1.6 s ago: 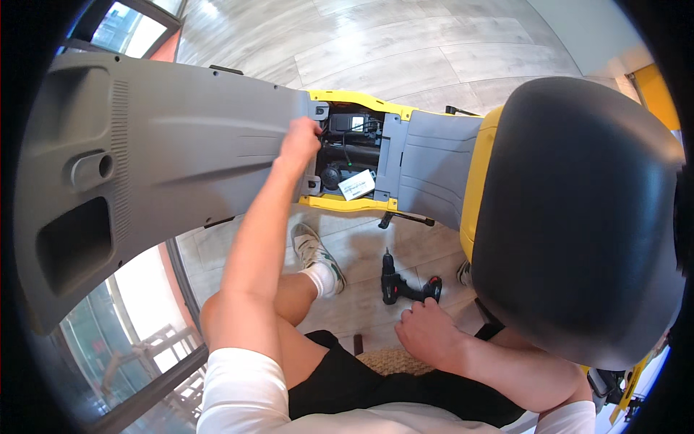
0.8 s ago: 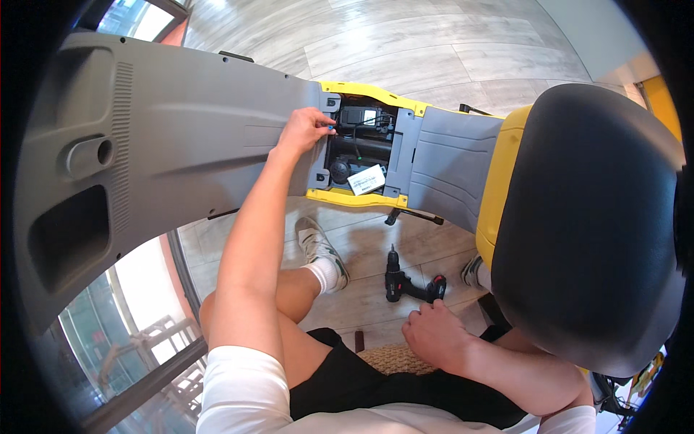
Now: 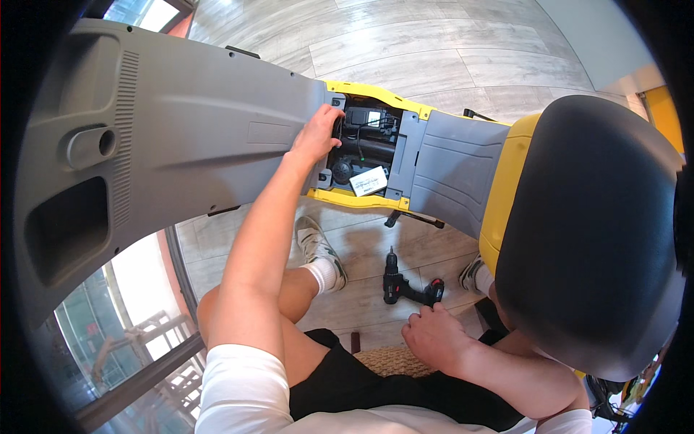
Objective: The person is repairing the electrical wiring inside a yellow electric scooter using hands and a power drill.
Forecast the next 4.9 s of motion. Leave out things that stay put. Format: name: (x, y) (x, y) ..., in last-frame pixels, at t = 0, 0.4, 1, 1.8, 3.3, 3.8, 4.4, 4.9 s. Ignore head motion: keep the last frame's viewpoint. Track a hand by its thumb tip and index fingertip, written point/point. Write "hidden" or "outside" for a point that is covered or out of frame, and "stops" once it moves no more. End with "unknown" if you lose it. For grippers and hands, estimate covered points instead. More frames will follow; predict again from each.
black wires with colored connectors: (349, 125) (357, 126) (358, 127) (363, 125) (371, 114) (361, 127) (364, 127) (367, 123)
left hand: (339, 143)/(344, 118) (344, 141)/(349, 125) (355, 141)/(338, 138) (365, 108)/(360, 105) (369, 110)/(364, 106) (335, 115)/(340, 110) (342, 142)/(345, 130) (349, 149)/(340, 142)
right hand: (420, 340)/(418, 332) (417, 339)/(418, 333) (419, 340)/(418, 333) (420, 341)/(418, 334) (376, 133)/(380, 119) (375, 126)/(369, 118) (387, 120)/(381, 114) (414, 92)/(404, 94)

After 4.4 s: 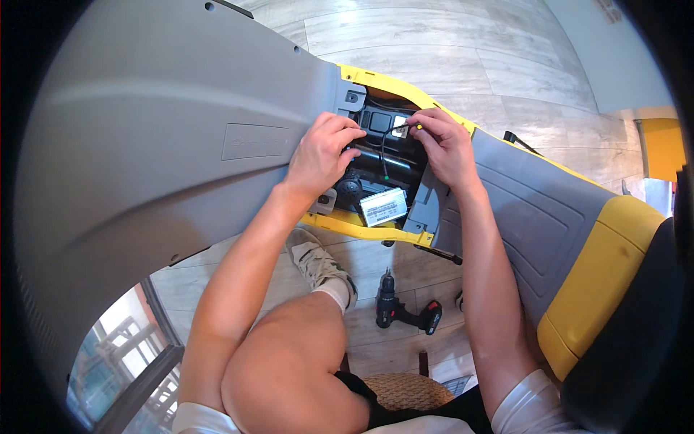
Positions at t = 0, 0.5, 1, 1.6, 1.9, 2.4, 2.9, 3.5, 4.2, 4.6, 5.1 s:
black wires with colored connectors: (385, 135) (391, 130) (394, 146) (446, 134) (425, 150) (423, 151) (420, 130) (401, 136) (388, 144) (392, 140) (380, 136)
left hand: (355, 152)/(361, 137) (363, 162)/(353, 153) (358, 176)/(338, 169) (362, 172)/(348, 164) (372, 147)/(361, 138) (393, 126)/(394, 101) (391, 127)/(389, 119) (370, 173)/(373, 151) (366, 185)/(365, 177) (368, 191)/(364, 184) (375, 214)/(370, 205)
right hand: (417, 131)/(410, 121) (457, 102)/(443, 101) (403, 142)/(409, 142) (507, 136)/(481, 162) (412, 170)/(410, 190) (389, 183)/(403, 204) (384, 193)/(397, 192) (412, 137)/(415, 128) (404, 135)/(413, 143) (419, 157)/(424, 164) (412, 161)/(403, 139)

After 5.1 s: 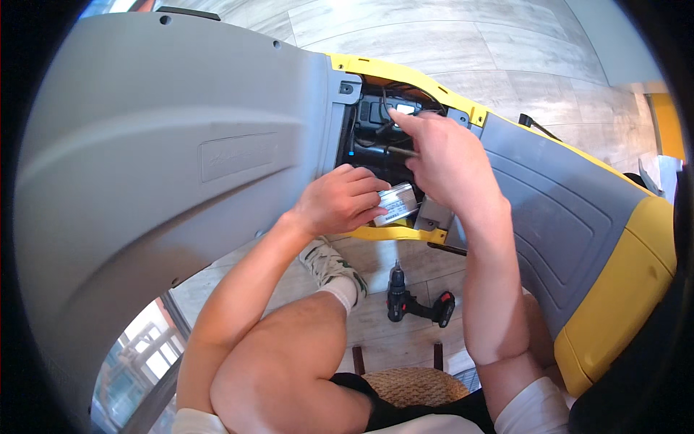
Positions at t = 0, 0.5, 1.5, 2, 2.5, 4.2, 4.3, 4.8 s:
black wires with colored connectors: (380, 128) (390, 123) (391, 129) (392, 126) (389, 127) (406, 117) (404, 118) (372, 132)
left hand: (381, 212)/(374, 203) (376, 214)/(376, 202) (364, 173)/(368, 167) (363, 179)/(366, 169) (370, 160)/(358, 162) (388, 224)/(392, 205) (385, 238)/(394, 216) (387, 233)/(409, 205)
right hand: (417, 154)/(405, 130) (368, 157)/(379, 158) (388, 192)/(379, 176) (393, 163)/(386, 144) (417, 155)/(411, 131) (358, 146)/(372, 145) (345, 148)/(363, 144) (369, 143)/(375, 147)

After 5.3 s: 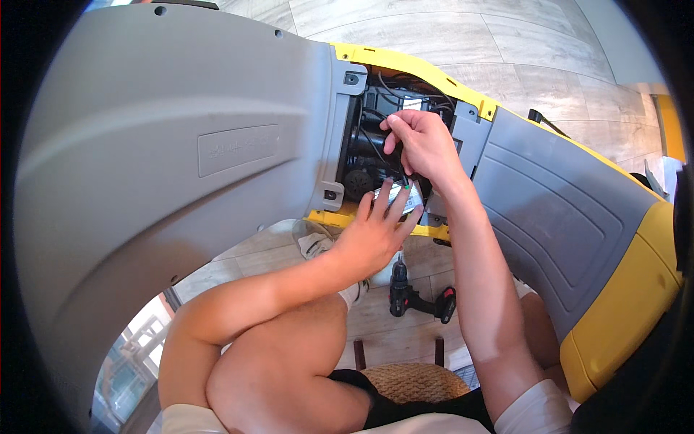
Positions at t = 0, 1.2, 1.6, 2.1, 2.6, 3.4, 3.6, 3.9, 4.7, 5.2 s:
black wires with colored connectors: (380, 130) (382, 136) (387, 132) (384, 131) (381, 118) (410, 116) (407, 114) (404, 113) (410, 114) (411, 131)
left hand: (396, 237)/(419, 208) (403, 235)/(419, 209) (403, 235)/(420, 213) (403, 237)/(420, 209) (393, 243)/(418, 216) (395, 103)/(399, 83) (407, 93)/(400, 83) (400, 89)/(396, 87) (413, 100)/(413, 83) (404, 133)/(413, 122)
right hand: (387, 121)/(383, 132) (338, 194)/(349, 184) (338, 193)/(346, 185) (349, 181)/(354, 167) (401, 115)/(403, 111) (402, 152)/(401, 132) (430, 147)/(432, 122) (479, 153)/(484, 128) (454, 151)/(465, 108) (445, 146)/(442, 122)

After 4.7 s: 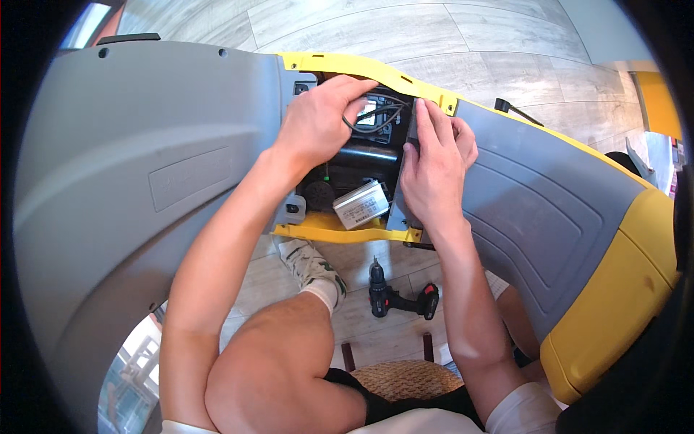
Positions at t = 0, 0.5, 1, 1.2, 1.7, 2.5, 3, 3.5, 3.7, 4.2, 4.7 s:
black cordless power drill: (382, 294) (382, 294) (382, 294) (382, 294) (380, 290) (407, 320) (457, 137) (473, 134) (467, 132) (469, 173) (479, 191)
black wires with colored connectors: (367, 117) (369, 134) (367, 131) (370, 119) (368, 119) (373, 120) (381, 123) stops
left hand: (367, 102)/(368, 84) (362, 137)/(370, 124) (357, 133)/(365, 117) (357, 132)/(363, 96) (363, 127)/(359, 98) (364, 128)/(361, 116) (352, 126)/(376, 122) (353, 123)/(379, 120) (352, 124)/(378, 121) (357, 121)/(376, 123) (358, 128)/(376, 124)
right hand: (416, 150)/(423, 105) (406, 146)/(400, 122) (373, 221)/(377, 212) (347, 295)/(350, 291) (390, 306)/(389, 279) (392, 327)/(394, 300) (428, 179)/(425, 164) (443, 165)/(441, 157) (435, 163)/(435, 157) (414, 144)/(430, 146) (432, 161)/(438, 162)

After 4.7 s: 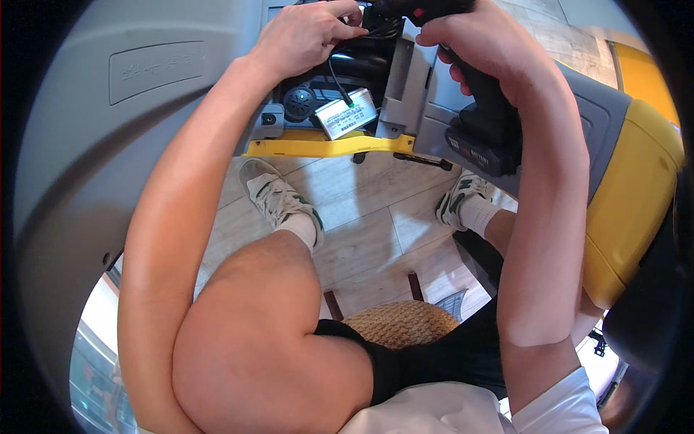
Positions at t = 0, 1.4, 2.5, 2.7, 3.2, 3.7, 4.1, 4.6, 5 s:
black cordless power drill: (475, 74) (469, 75) hidden hidden (501, 78) (496, 80) (500, 82) (487, 77) (480, 80)
left hand: (342, 36)/(361, 33) (329, 37)/(358, 36) (326, 39)/(352, 33) (324, 39)/(354, 34) (325, 39)/(352, 33) (329, 39)/(354, 32) (341, 34)/(354, 29) stops
right hand: (428, 38)/(432, 44) (426, 42)/(433, 50) (450, 19)/(453, 16) (451, 26)/(457, 25) (433, 21)/(445, 29) (425, 17)/(435, 27) (421, 15)/(432, 27) (414, 25)/(423, 38) (413, 25)/(419, 38)

